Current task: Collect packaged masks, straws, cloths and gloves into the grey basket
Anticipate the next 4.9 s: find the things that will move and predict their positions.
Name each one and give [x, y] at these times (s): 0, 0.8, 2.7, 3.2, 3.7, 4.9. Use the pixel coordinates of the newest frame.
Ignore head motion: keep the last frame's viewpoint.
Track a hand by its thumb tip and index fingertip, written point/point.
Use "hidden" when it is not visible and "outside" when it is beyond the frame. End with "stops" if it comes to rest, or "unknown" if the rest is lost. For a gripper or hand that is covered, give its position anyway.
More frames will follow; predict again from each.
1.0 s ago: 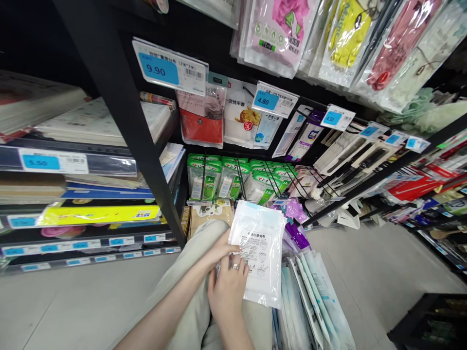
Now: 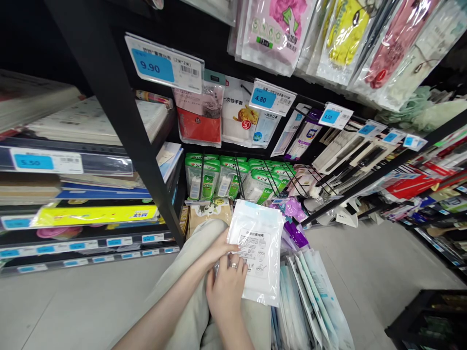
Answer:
right hand: [217, 269]/[219, 261] [217, 269]/[219, 261] [217, 269]/[219, 261] [217, 269]/[219, 260] [220, 270]/[219, 262] [247, 252]/[244, 254]

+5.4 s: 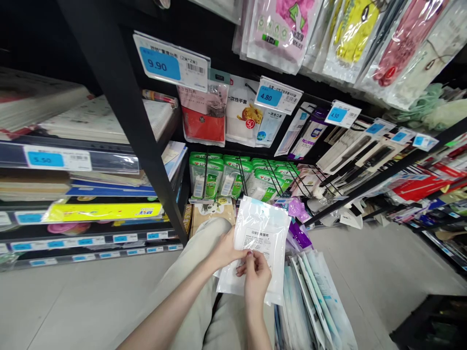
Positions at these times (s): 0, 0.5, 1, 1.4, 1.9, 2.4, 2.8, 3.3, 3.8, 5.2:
white packet of steamer cloths: [256, 249] [256, 249] [255, 250] [257, 252] [350, 281] [301, 307] [294, 307] [295, 305] hidden hidden
white packet of steamer cloths: hidden hidden hidden hidden [252, 248] [253, 250] [252, 250] [254, 250] [259, 254] [263, 256]
left hand: [246, 249]/[244, 232] [247, 250]/[245, 232] [247, 245]/[245, 229] [248, 241]/[245, 228] [245, 244]/[244, 229] [247, 244]/[244, 229] [246, 244]/[244, 229] [246, 245]/[244, 227] [250, 246]/[246, 225] [250, 249]/[249, 244]
right hand: [250, 251]/[247, 256] [250, 251]/[246, 255] [264, 258]/[266, 251] [270, 260]/[272, 257] [359, 299]/[364, 305] [315, 325]/[315, 317] [302, 314]/[299, 305] [303, 319]/[304, 316] [266, 275]/[274, 274] [231, 271]/[226, 269]

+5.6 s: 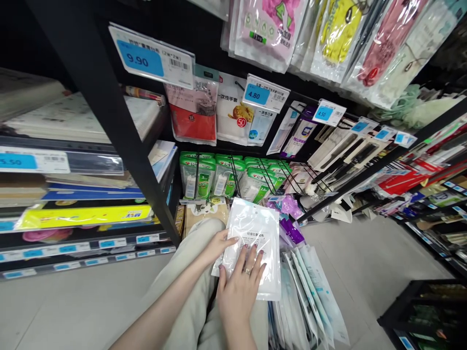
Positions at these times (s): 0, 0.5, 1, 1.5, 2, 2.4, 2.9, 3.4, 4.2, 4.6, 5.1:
white packet of steamer cloths: [252, 249] [250, 240] [249, 241] [252, 242] [252, 242] [251, 242] [287, 258] [330, 312] [294, 306] [294, 306] hidden
white packet of steamer cloths: hidden hidden hidden hidden hidden hidden [241, 237] [245, 239] [245, 240] [245, 239] [250, 242]
left hand: [242, 238]/[243, 236] [235, 231]/[240, 227] [235, 231]/[240, 230] [240, 241]/[240, 237] [240, 239]/[239, 237] [239, 240]/[238, 239] [241, 241]/[242, 234] [239, 239]/[239, 231] [240, 239]/[239, 232] [240, 239]/[240, 227] [239, 243]/[241, 227]
right hand: [224, 267]/[242, 248] [255, 261]/[267, 250] [270, 260]/[268, 262] [273, 264]/[273, 266] [272, 263]/[272, 266] [268, 262]/[271, 260] [302, 281]/[301, 291] [356, 342]/[354, 341] [308, 315]/[306, 309] [306, 327]/[305, 322] [268, 273]/[270, 261]

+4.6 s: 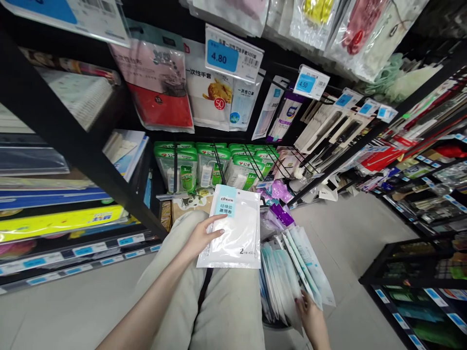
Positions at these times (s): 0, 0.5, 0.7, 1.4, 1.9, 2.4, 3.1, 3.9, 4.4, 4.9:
white packet of steamer cloths: [233, 228] [238, 231] [247, 227] [216, 218] [241, 227] [240, 228] [333, 250] [297, 272] [282, 282] [286, 278]
left hand: [226, 229]/[227, 217] [226, 234]/[228, 217] [229, 234]/[234, 223] [180, 212]/[208, 212] [218, 243]/[227, 227] [219, 242]/[228, 225] [221, 224]/[223, 219] [225, 227]/[226, 223] stops
right hand: [298, 298]/[297, 293] [257, 258]/[259, 246] [241, 259]/[245, 249] [232, 236]/[239, 224] [255, 240]/[258, 232] [255, 241]/[258, 232] [335, 275]/[341, 284] unknown

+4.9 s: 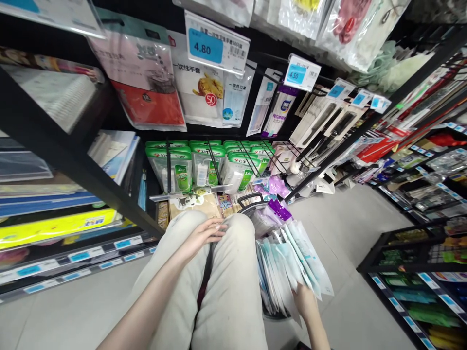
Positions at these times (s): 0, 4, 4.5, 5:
white packet of steamer cloths: hidden hidden [203, 262] [245, 263]

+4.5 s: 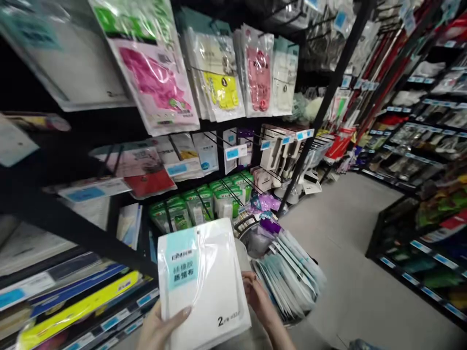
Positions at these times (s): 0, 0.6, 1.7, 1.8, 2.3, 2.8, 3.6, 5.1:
white packet of steamer cloths: [204, 285] [232, 278] [241, 235] [244, 238] [240, 248] [241, 253] [306, 252] [286, 276]
white packet of steamer cloths: hidden hidden hidden [221, 207] [221, 201] [224, 204] [225, 249] [226, 253]
left hand: [192, 300]/[182, 283] [221, 288]/[218, 264] [234, 243]/[238, 242] [235, 245]/[239, 240] [224, 240]/[229, 240] [225, 243]/[230, 243] [217, 248]/[220, 246] [219, 252]/[222, 252]
right hand: [251, 285]/[238, 284] [251, 283]/[248, 277] [268, 252]/[265, 239] [251, 259]/[245, 243] [269, 240]/[270, 236] [265, 250]/[264, 251] [319, 257]/[317, 260] [297, 278]/[294, 278]

